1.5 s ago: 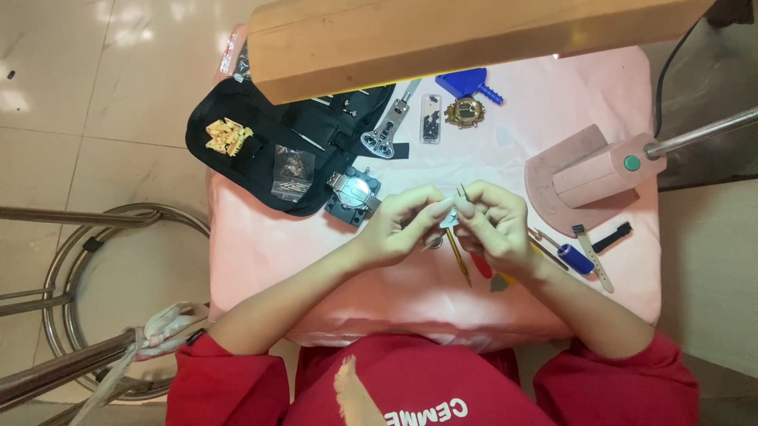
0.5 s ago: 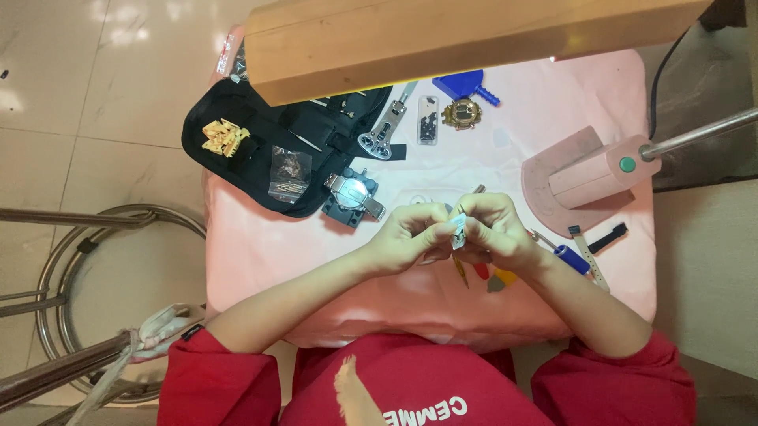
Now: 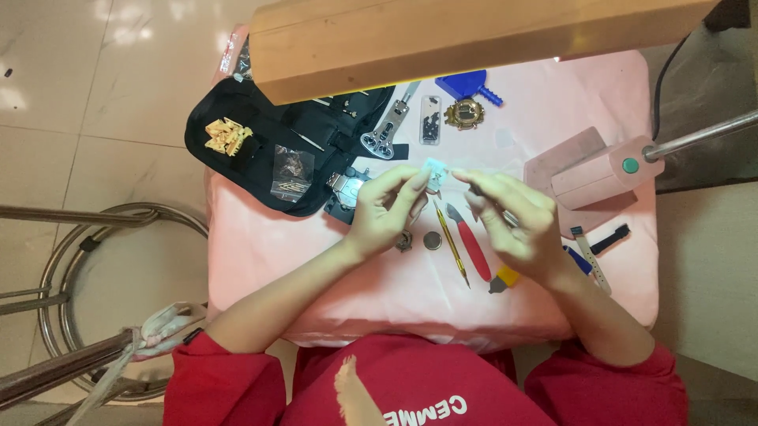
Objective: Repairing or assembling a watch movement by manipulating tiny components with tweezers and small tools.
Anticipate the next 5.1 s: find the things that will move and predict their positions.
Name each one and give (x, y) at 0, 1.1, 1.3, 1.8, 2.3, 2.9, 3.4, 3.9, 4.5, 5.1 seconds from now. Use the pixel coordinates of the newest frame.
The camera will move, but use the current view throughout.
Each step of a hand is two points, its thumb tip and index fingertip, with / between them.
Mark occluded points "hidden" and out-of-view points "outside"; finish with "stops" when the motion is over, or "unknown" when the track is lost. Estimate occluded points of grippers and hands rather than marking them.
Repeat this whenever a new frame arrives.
metal tweezers: (478, 192) (458, 193) (459, 190) (449, 189) (449, 190) (447, 193) (452, 184) stops
left hand: (421, 175)/(437, 188) (439, 193)/(440, 186) (437, 182)/(438, 192) (428, 178)/(423, 198) (427, 179)/(423, 198) (440, 193)/(431, 191) (431, 174)/(428, 184) (426, 170)/(429, 189) (427, 173)/(430, 191) (434, 184)/(426, 200)
right hand: (477, 192)/(464, 172) (462, 193)/(454, 186) (461, 187)/(451, 184) (451, 191)/(445, 183) (448, 193)/(442, 183) (453, 196)/(447, 186) (453, 181)/(447, 175) (444, 187)/(446, 174) (447, 190)/(444, 183) (458, 190)/(455, 179)

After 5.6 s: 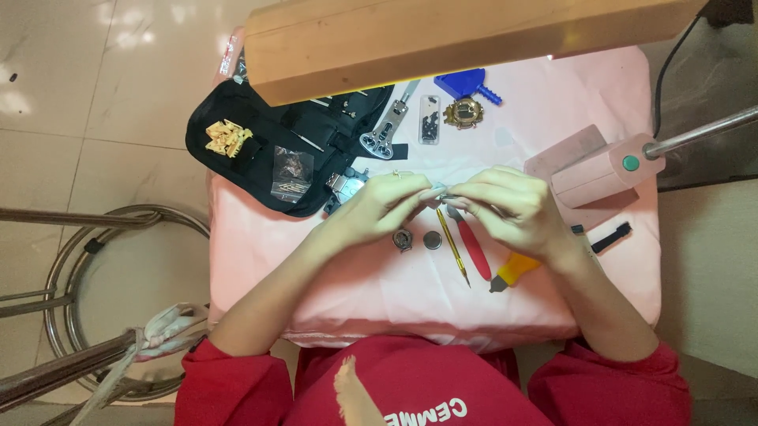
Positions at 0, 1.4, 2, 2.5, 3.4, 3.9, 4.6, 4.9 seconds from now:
small light-blue battery blister pack: (436, 189) (423, 179) hidden hidden hidden (386, 178) stops
metal tweezers: (455, 198) (483, 188) (470, 208) (469, 210) (449, 203) (446, 202) (416, 242) hidden
tiny button battery: hidden (449, 177) (434, 207) (432, 207) (432, 202) (399, 148) (386, 134) (390, 137)
left hand: (431, 191)/(428, 209) (419, 173)/(413, 193) (401, 178)/(392, 177) (423, 205)/(423, 188) (426, 211)/(431, 202) (394, 160)/(395, 146) (382, 145)/(382, 128) (385, 147)/(386, 131)
right hand: (455, 197)/(450, 194) (463, 181)/(459, 186) (448, 209)/(441, 209) (450, 209)/(444, 209) (465, 208)/(458, 201) (464, 206)/(454, 198) (427, 241)/(423, 238) (424, 242)/(420, 238)

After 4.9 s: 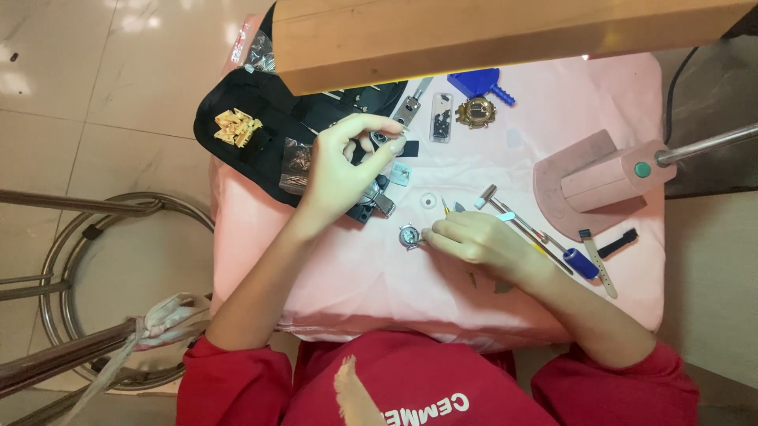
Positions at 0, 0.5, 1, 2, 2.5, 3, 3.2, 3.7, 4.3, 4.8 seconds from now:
metal tweezers: hidden hidden hidden (447, 231) (450, 225) (458, 213) (457, 214) (448, 225) stops
small silver watch case with movement: (409, 237) (409, 237) (409, 237) (405, 235) (409, 229) (414, 205) stops
left hand: (401, 143)/(403, 127) (402, 147)/(404, 132) (395, 228)/(401, 209) (397, 239)/(403, 224) (407, 232)/(405, 212) (413, 221)/(400, 196) (417, 215)/(406, 191) (421, 214)/(406, 190) (421, 213)/(398, 198) (420, 214)/(399, 197)
right hand: (433, 240)/(430, 236) (435, 240)/(432, 235) (434, 240)/(431, 236) (427, 240)/(426, 228) (431, 234)/(426, 224) (439, 214)/(427, 200) (436, 212)/(422, 196) (443, 226)/(423, 207) (440, 224)/(422, 207) (435, 223)/(421, 208)

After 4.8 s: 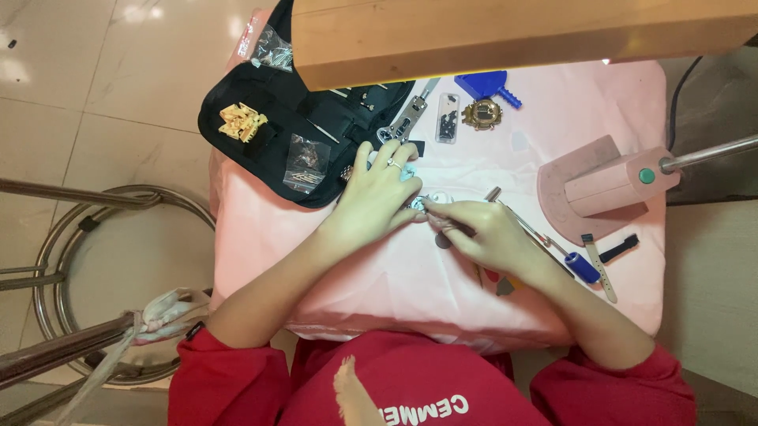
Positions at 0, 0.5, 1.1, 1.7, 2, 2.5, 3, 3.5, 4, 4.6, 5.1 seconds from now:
metal tweezers: (454, 221) (455, 190) (444, 187) (445, 189) (443, 189) (439, 190) (440, 185) (437, 188) (437, 186) (432, 195) (433, 188)
right hand: (440, 224)/(426, 208) (434, 194)/(428, 188) (430, 205)/(425, 198) (426, 209)/(428, 198) (427, 207)/(428, 196) (429, 204)/(428, 189) (428, 203)/(423, 188) (429, 197)/(428, 187) (427, 201)/(423, 188) (428, 204)/(425, 183) (428, 195)/(426, 178)

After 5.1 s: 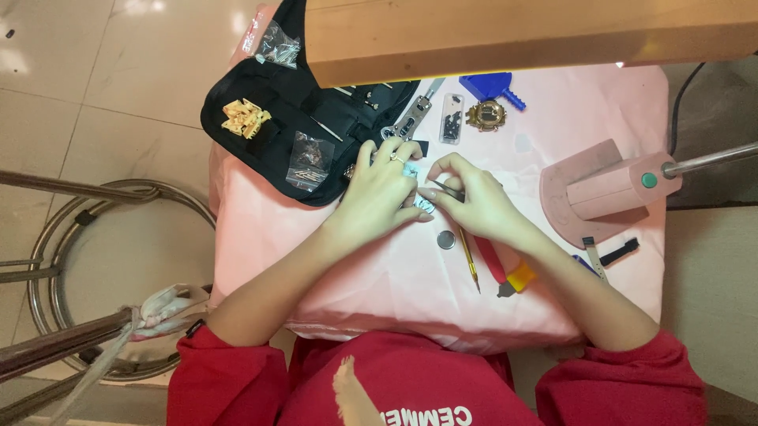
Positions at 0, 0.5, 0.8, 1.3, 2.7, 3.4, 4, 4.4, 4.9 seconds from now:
metal tweezers: (448, 188) (499, 172) (499, 164) stops
round white plastic movement spacer: hidden (443, 199) (443, 199) (448, 203) (427, 203) (426, 201) (431, 201) (444, 184) (442, 206)
left hand: (426, 216)/(401, 207) (428, 218)/(409, 193) (426, 214)/(411, 193) (416, 214)/(405, 201) (408, 215)/(402, 197) (411, 211)/(405, 201) (410, 212)/(404, 201) (422, 209)/(416, 193) (420, 207)/(415, 200)
right hand: (432, 195)/(431, 178) (465, 170)/(470, 161) (478, 169)/(489, 156) (450, 206)/(452, 190) (434, 209)/(427, 195) (432, 213)/(424, 200) (440, 203)/(432, 196) (457, 190)/(452, 186) (459, 209)/(453, 204)

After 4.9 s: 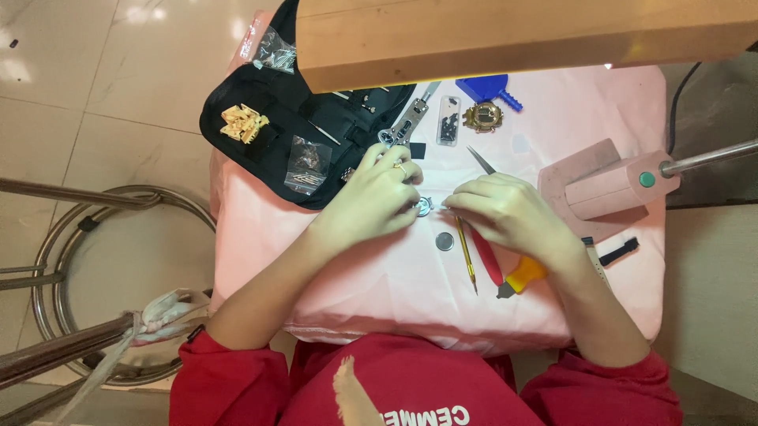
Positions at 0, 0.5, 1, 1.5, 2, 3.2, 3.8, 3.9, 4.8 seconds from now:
round white plastic movement spacer: (438, 208) (433, 207) (433, 207) (428, 205) (427, 204) (421, 208) stops
right hand: (455, 211)/(449, 206) (454, 211)/(450, 210) (455, 211)/(450, 209) (445, 210)/(439, 206) (441, 208)/(431, 202) (422, 220)/(426, 209) (430, 209)/(431, 206) (431, 212)/(432, 208) (431, 206)/(428, 195)

